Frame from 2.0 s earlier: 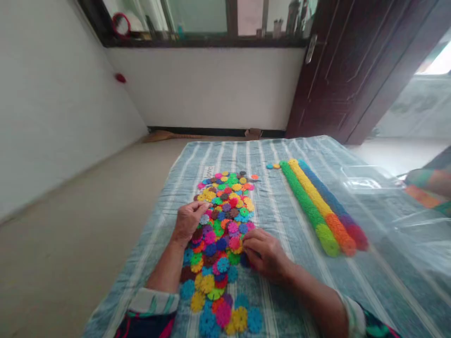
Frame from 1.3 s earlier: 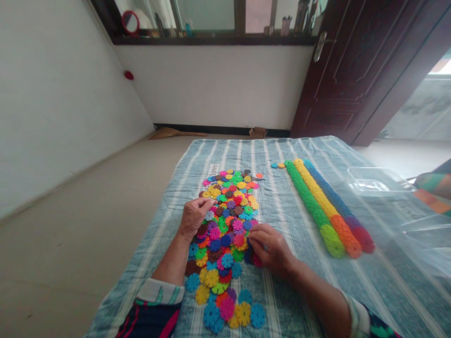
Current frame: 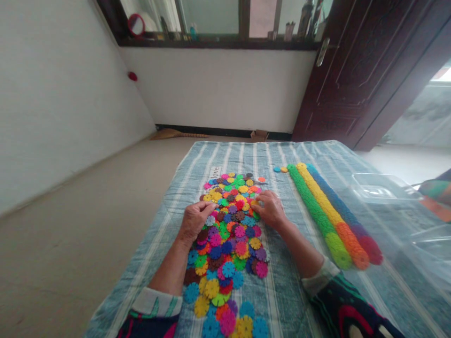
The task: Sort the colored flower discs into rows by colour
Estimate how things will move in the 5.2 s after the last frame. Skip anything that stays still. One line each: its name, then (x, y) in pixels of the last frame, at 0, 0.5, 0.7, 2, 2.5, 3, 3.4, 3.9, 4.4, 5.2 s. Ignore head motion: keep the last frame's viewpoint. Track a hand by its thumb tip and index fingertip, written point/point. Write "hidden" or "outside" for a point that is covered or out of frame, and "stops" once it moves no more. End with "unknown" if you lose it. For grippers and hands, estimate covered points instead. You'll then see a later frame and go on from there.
yellow flower disc: (254, 204) (258, 203) (259, 203) hidden (284, 168) stops
right hand: (252, 205)/(254, 205) (252, 207)/(254, 204) (252, 207)/(253, 205) (270, 199)/(270, 204) (288, 168)/(287, 170) (287, 168)/(287, 170) (287, 168)/(287, 168) (287, 171)/(286, 168) (287, 171)/(287, 169) (251, 191)/(249, 190)

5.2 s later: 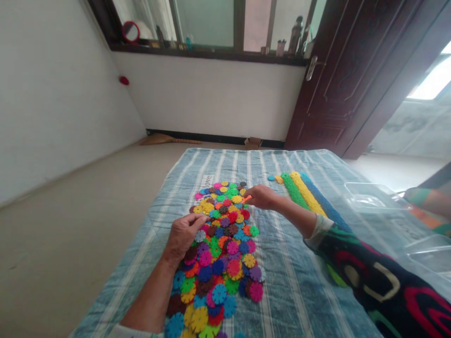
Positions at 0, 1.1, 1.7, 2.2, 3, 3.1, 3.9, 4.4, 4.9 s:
yellow flower disc: hidden (243, 194) (259, 193) (280, 180) stops
right hand: (246, 202)/(243, 200) (249, 196)/(247, 198) (262, 192)/(260, 193) (283, 179)/(280, 180) (283, 182)/(280, 178) (282, 183)/(280, 178) (256, 191)/(256, 189) (244, 194)/(243, 191) (243, 196)/(243, 197)

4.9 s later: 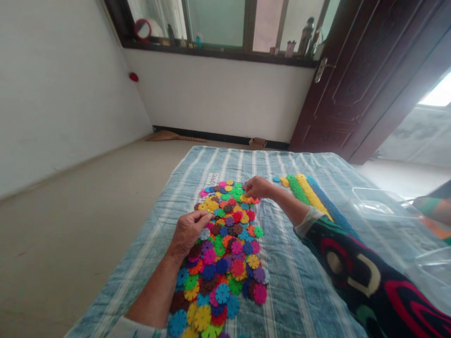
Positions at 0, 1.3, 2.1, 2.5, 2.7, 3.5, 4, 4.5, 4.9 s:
yellow flower disc: (245, 194) (257, 189) (284, 180) (284, 179) (284, 181) (286, 183) stops
right hand: (247, 195)/(247, 196) (259, 188)/(260, 190) (289, 183)/(287, 182) (288, 183)/(287, 180) (287, 186)/(284, 179) (274, 194)/(271, 189) (250, 231)/(248, 227) (263, 253)/(259, 252) (265, 252)/(260, 252)

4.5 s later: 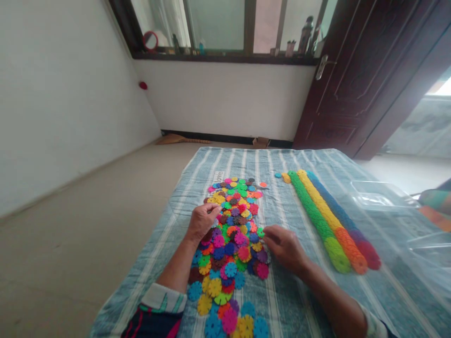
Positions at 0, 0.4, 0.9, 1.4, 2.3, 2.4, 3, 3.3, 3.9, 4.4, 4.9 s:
left hand: (220, 208)/(222, 210) (219, 207)/(221, 207) (226, 208)/(228, 204) (225, 207)/(224, 209) (222, 202)/(223, 204) (223, 201)/(224, 203) (237, 189)/(240, 193) (239, 187)/(243, 189) (238, 188)/(242, 188) (240, 193)/(241, 194) (241, 196)/(241, 192)

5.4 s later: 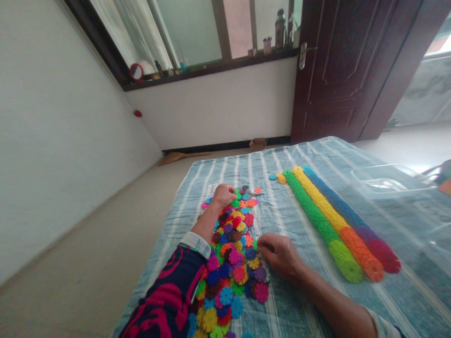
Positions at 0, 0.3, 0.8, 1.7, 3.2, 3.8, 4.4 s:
green flower disc: hidden (237, 194) (237, 194) (237, 195) (273, 203) (269, 186) (266, 174)
left hand: (235, 197)/(236, 195) (237, 197)/(240, 195) (237, 198)/(238, 199) (236, 199)/(237, 194) (270, 207)/(273, 204) (268, 204)/(269, 202) (263, 179)/(265, 177)

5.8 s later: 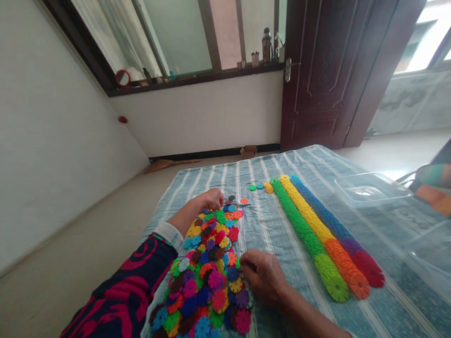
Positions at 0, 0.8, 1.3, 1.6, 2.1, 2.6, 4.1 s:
green flower disc: hidden (222, 219) (221, 218) (244, 191) (250, 187) (253, 187) hidden
left hand: (220, 212)/(221, 210) (218, 225)/(220, 224) (221, 219)/(218, 215) (244, 193)/(242, 191) (252, 185)/(251, 184) (255, 191)/(254, 186) (265, 192)/(267, 191)

